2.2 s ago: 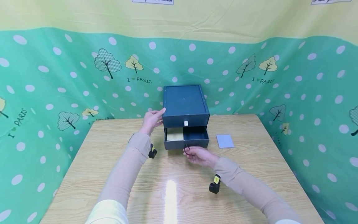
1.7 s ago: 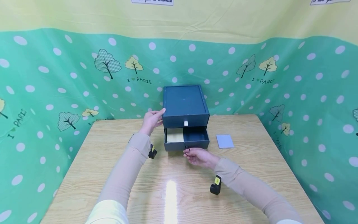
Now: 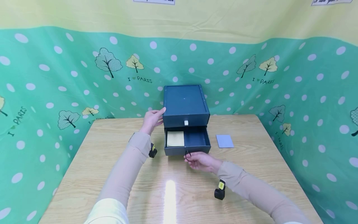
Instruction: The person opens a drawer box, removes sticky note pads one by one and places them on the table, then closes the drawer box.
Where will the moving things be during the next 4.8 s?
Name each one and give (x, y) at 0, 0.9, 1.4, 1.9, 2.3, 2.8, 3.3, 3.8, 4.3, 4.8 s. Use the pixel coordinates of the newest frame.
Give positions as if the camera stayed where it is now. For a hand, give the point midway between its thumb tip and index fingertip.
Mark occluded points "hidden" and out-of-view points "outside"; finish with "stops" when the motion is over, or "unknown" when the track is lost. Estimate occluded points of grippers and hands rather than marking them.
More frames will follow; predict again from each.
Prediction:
dark blue drawer with black pull loop: (187, 141) (188, 143) (188, 143) (188, 144) (188, 145) (189, 146) (188, 147) stops
right hand: (183, 160) (185, 164) (185, 166) (186, 168) (186, 169) (186, 173) (186, 175) (187, 178) (187, 180) (191, 183)

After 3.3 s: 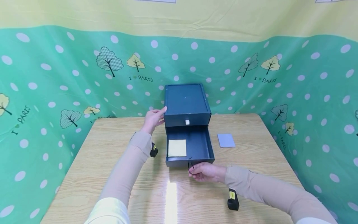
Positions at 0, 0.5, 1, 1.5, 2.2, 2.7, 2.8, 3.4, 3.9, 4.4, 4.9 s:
right hand: (187, 175) (188, 178) (188, 180) (192, 182) (190, 178) (189, 165) (189, 162) (189, 144) (184, 142) stops

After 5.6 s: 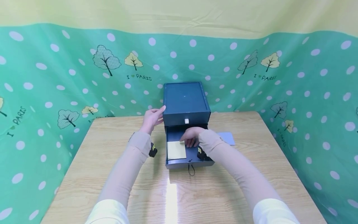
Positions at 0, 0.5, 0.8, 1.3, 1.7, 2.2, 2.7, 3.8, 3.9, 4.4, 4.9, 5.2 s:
yellow sticky note pad: (176, 150) (176, 150) (176, 150) (176, 150) (176, 151) (176, 150) (176, 150) (177, 146) (177, 146) (176, 143) (179, 140) (181, 139)
right hand: (180, 144) (180, 143) (181, 144) (181, 146) (180, 147) (180, 146) (179, 145) (182, 143) (182, 143) (183, 140) (186, 138) (188, 137)

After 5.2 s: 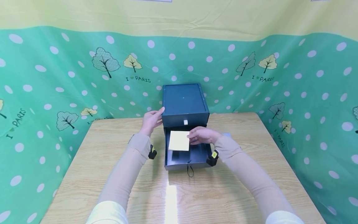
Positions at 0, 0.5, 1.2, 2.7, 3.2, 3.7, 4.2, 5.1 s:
yellow sticky note pad: (180, 141) (182, 140) (187, 138) (198, 138) (201, 139) (205, 140) (213, 138) (224, 143)
right hand: (187, 138) (188, 136) (193, 135) (202, 135) (205, 136) (210, 137) (218, 136) (229, 143)

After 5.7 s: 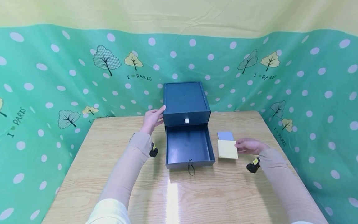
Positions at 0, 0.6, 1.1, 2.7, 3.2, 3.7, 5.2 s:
right hand: (233, 148) (237, 153) (239, 154) unknown

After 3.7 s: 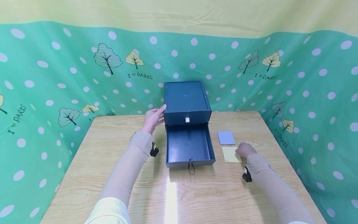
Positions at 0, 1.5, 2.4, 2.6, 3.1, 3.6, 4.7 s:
right hand: (239, 152) (238, 152) (226, 144) (224, 140) (221, 133) (214, 137) (195, 168)

